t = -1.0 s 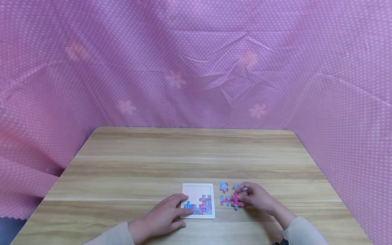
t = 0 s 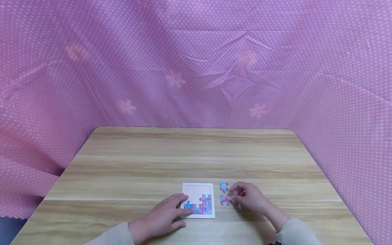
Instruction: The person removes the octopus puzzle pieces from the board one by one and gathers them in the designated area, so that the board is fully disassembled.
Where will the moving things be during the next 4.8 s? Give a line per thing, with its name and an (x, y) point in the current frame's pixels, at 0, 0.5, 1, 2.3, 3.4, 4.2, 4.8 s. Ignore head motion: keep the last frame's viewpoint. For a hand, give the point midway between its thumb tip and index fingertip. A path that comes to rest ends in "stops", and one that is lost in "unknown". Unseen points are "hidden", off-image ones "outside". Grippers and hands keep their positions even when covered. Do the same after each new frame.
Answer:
blue and pink edge puzzle piece: (206, 199) (206, 199) (206, 199) (220, 195) (254, 203) stops
left hand: (188, 217) (191, 217) (198, 219) (198, 219) (198, 221) (198, 219) (191, 216)
right hand: (227, 195) (207, 196) (205, 196) (218, 191) (251, 200) (255, 198) (229, 196)

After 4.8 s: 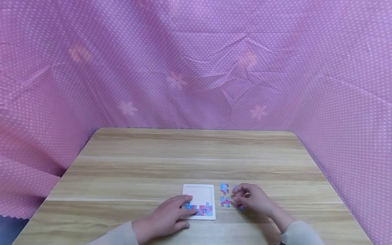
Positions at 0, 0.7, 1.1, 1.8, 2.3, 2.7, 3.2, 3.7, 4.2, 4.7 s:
blue corner puzzle piece: (188, 207) (188, 207) (186, 206) (186, 207) (187, 205) (194, 202) (216, 209) (223, 216) stops
left hand: (192, 217) (180, 203) stops
right hand: (230, 197) (191, 202) (185, 205) (185, 204) (187, 200) (195, 196) (215, 204) (223, 211) (216, 208) (197, 206)

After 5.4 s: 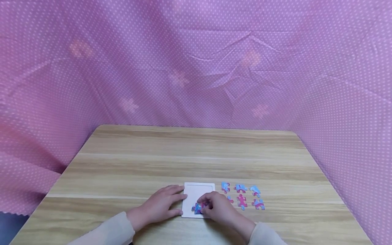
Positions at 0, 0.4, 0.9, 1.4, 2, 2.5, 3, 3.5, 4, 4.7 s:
blue and purple edge puzzle piece: (198, 208) (198, 209) (208, 207) (234, 214) (245, 218) (248, 220) stops
blue and pink corner puzzle piece: (209, 208) (209, 208) (209, 208) (209, 208) (209, 208) (209, 208) (209, 208) (210, 208) (213, 211) (231, 205)
right hand: (197, 207) (197, 206) (206, 203) (231, 209) (242, 213) (229, 208) (208, 204) (205, 205) (209, 208) (229, 203)

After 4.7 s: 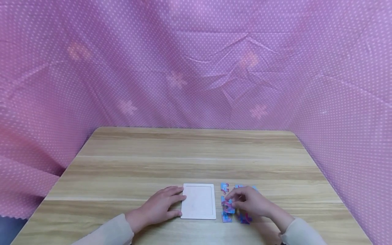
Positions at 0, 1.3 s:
blue and pink corner puzzle piece: (228, 205) (267, 222)
right hand: (226, 203) (260, 216)

